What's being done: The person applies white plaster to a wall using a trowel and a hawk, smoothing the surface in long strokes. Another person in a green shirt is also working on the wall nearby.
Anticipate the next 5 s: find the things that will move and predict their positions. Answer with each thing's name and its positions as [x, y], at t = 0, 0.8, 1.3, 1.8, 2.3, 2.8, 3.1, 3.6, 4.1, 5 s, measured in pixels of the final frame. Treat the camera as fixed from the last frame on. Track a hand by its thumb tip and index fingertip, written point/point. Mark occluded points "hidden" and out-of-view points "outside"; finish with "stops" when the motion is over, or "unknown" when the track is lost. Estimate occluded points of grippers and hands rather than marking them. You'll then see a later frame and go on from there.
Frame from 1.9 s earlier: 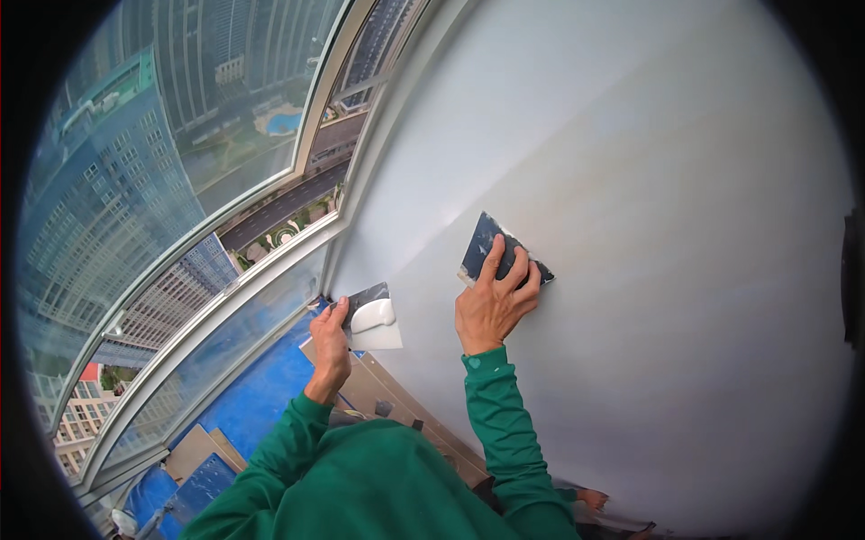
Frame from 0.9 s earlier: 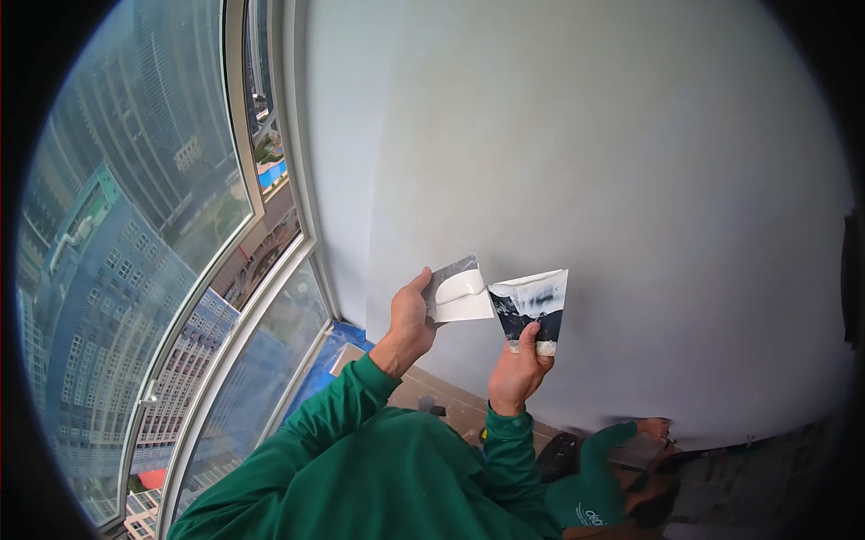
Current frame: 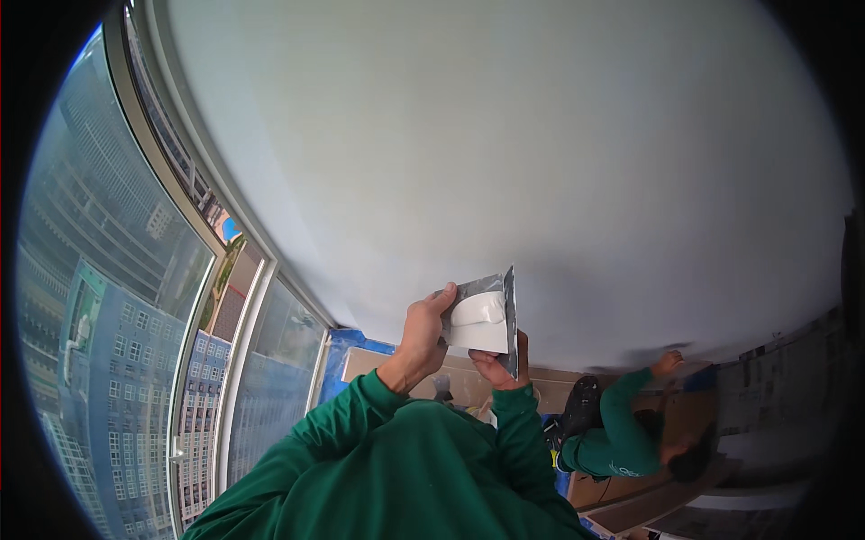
grey metal scraper with plaster blob: [476, 316] [532, 287] [491, 319] [469, 283] [340, 235] [291, 219] [297, 270] [340, 305] [349, 308] [356, 313]
dark blue plastering scraper: [511, 320] [548, 325] [570, 298] [501, 289] [449, 242] [377, 261] outside outside outside outside
left hand: [448, 284]/[463, 293] [519, 305]/[527, 286] [482, 302]/[481, 308] [452, 253]/[458, 263] [298, 219]/[317, 224] [252, 218]/[268, 211] [259, 268]/[273, 268] [308, 303]/[317, 306] [317, 305]/[324, 307] [325, 306]/[335, 309]
right hand: [505, 319]/[492, 311] [565, 343]/[565, 334] [580, 317]/[590, 301] [501, 312]/[500, 279] [473, 272]/[441, 242] [430, 282]/[360, 277] outside outside outside outside

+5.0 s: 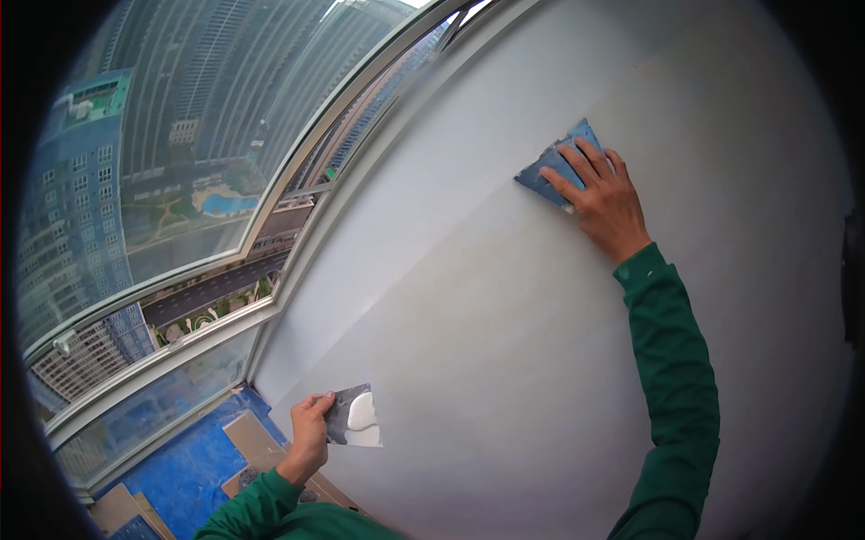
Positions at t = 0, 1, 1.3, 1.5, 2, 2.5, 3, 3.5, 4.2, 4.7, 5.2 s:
dark blue plastering scraper: [564, 167] [535, 197] [537, 189] [533, 194] [627, 129] [531, 232] [594, 234] [574, 266] [485, 287] [615, 133] [651, 131]
right hand: [577, 189]/[550, 170] [549, 224]/[522, 201] [547, 218]/[524, 192] [546, 224]/[523, 197] [640, 151]/[640, 130] [524, 246]/[535, 219] [600, 252]/[582, 225] [582, 288]/[578, 249] [482, 301]/[496, 280] [621, 165]/[636, 158] [661, 163]/[664, 167]

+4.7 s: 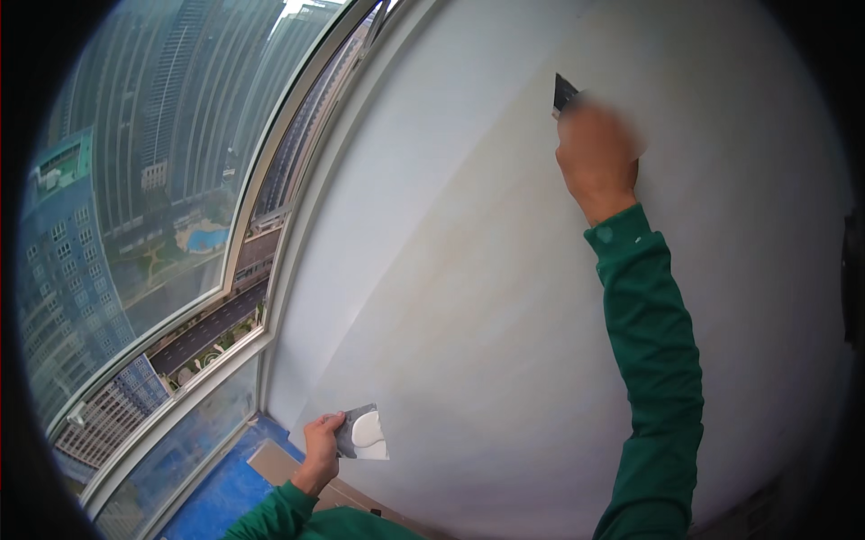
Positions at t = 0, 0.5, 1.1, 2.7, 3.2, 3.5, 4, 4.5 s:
grey metal scraper with plaster blob: [361, 433] [358, 429] [356, 434] [433, 437] [432, 443] [401, 469] [413, 500] [310, 500]
dark blue plastering scraper: [568, 97] [606, 88] [448, 272] [466, 447] [451, 493] [456, 507] [431, 522] [407, 493]
left hand: [340, 414]/[344, 420] [338, 408]/[342, 414] [335, 414]/[338, 422] [424, 407]/[429, 417] [415, 413]/[421, 425] [382, 445]/[392, 452] [398, 489]/[402, 491] [273, 482]/[286, 479]
right hand: [580, 129]/[594, 118] [622, 119]/[626, 122] [456, 285]/[459, 267] [471, 461]/[483, 439] [454, 508]/[459, 486] [458, 514]/[460, 501] [440, 539]/[427, 523] [415, 503]/[407, 488]

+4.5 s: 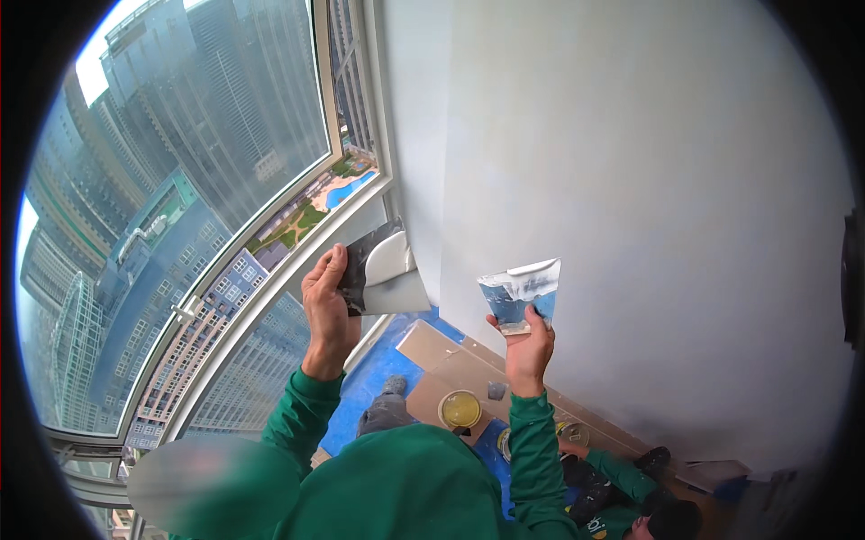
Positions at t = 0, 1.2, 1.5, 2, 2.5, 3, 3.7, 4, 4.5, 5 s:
grey metal scraper with plaster blob: [383, 274] [297, 280] [306, 279] [300, 279] [301, 283] [305, 276] stops
dark blue plastering scraper: [522, 294] [447, 183] [455, 158] [457, 25] [450, 155] [479, 171] [478, 131] outside [479, 228] [497, 177]
left hand: [337, 246]/[355, 246] [269, 256]/[282, 258] [275, 259]/[289, 261] [271, 259]/[287, 255] [274, 264]/[288, 263] [277, 253]/[294, 255] [282, 256]/[296, 257] [282, 246]/[296, 247] [281, 254]/[296, 256] [281, 247]/[298, 249]
right hand: [530, 306]/[523, 290] [441, 181]/[450, 176] [450, 154]/[456, 152] [459, 13]/[455, 20] [453, 155]/[459, 153] [485, 163]/[488, 164] [478, 128]/[480, 126] outside [478, 225]/[486, 224] [494, 181]/[499, 179]

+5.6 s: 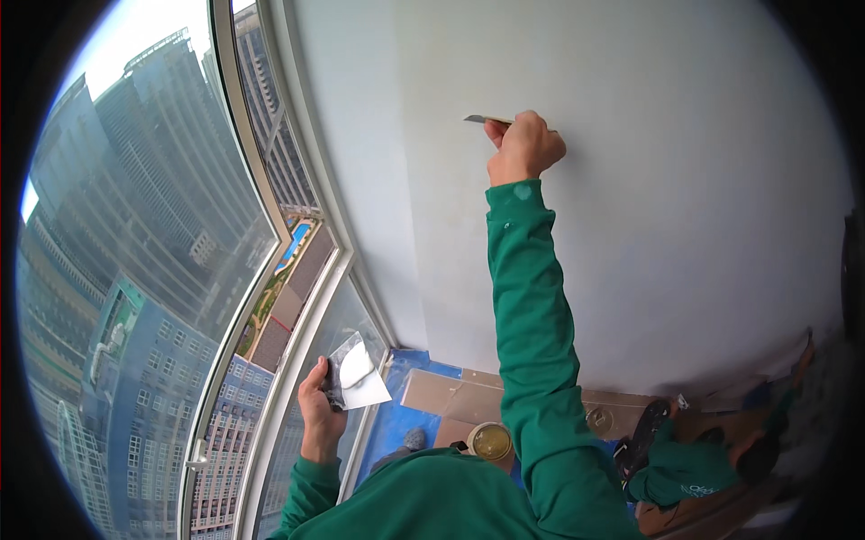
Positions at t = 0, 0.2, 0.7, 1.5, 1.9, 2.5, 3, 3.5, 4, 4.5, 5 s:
grey metal scraper with plaster blob: [355, 374] [361, 370] [447, 306] [331, 351] [345, 344] [334, 356] [336, 358] [349, 357] [523, 332] [558, 340] [551, 399]
dark blue plastering scraper: [500, 123] [521, 22] [525, 311] [471, 248] [465, 91] [455, 244] [430, 60] [491, 223] [610, 367] [576, 403] [610, 402]
left hand: [320, 357]/[335, 357] [324, 353]/[338, 357] [413, 284]/[433, 288] [294, 332]/[313, 329] [313, 327]/[327, 328] [299, 340]/[315, 340] [300, 345]/[315, 344] [318, 343]/[332, 342] [494, 301]/[514, 306] [530, 308]/[543, 314] [555, 404]/[567, 392]
right hand: [527, 120]/[519, 118] [543, 35]/[535, 39] [541, 326]/[537, 301] [476, 246]/[476, 244] [498, 77]/[496, 85] [454, 247]/[457, 243] [455, 44]/[456, 54] [501, 227]/[514, 206] [633, 390]/[632, 361] [590, 416]/[594, 396] [630, 410]/[623, 407]

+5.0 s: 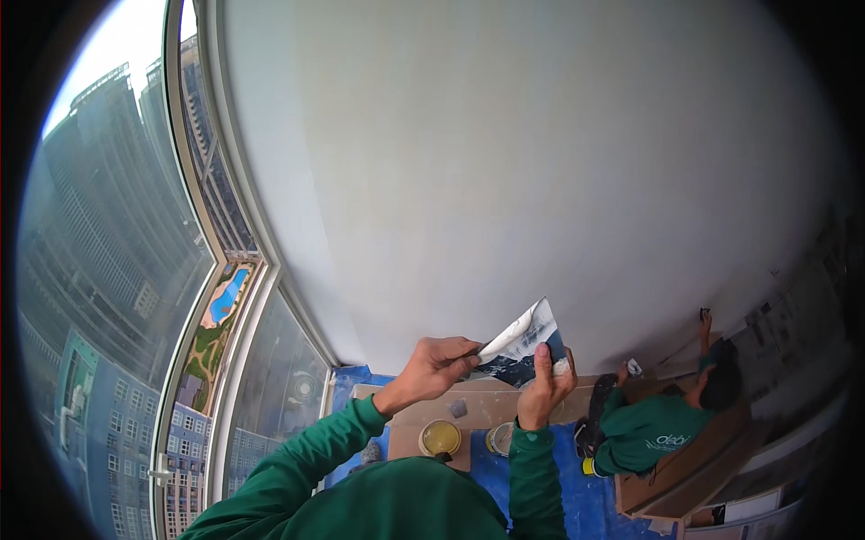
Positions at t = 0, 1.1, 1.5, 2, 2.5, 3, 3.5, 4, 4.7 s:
grey metal scraper with plaster blob: [468, 354] [404, 291] [280, 343] [274, 370] [298, 355] [305, 353] [301, 358] [299, 360] [424, 296]
dark blue plastering scraper: [524, 346] [439, 339] [428, 263] [416, 250] [431, 180] [440, 131] [416, 256] [412, 85] [480, 297]
left hand: [472, 357]/[481, 345] [367, 280]/[379, 285] [240, 332]/[249, 333] [241, 356]/[250, 359] [268, 340]/[276, 344] [276, 337]/[284, 341] [271, 341]/[280, 346] [271, 344]/[279, 349] [402, 270]/[412, 276]
right hand: [545, 348]/[540, 350] [461, 361]/[431, 332] [437, 267]/[436, 263] [422, 248]/[420, 250] [439, 175]/[437, 179] [448, 135]/[452, 133] [419, 258]/[423, 260] [435, 79]/[431, 83] [489, 308]/[487, 292]

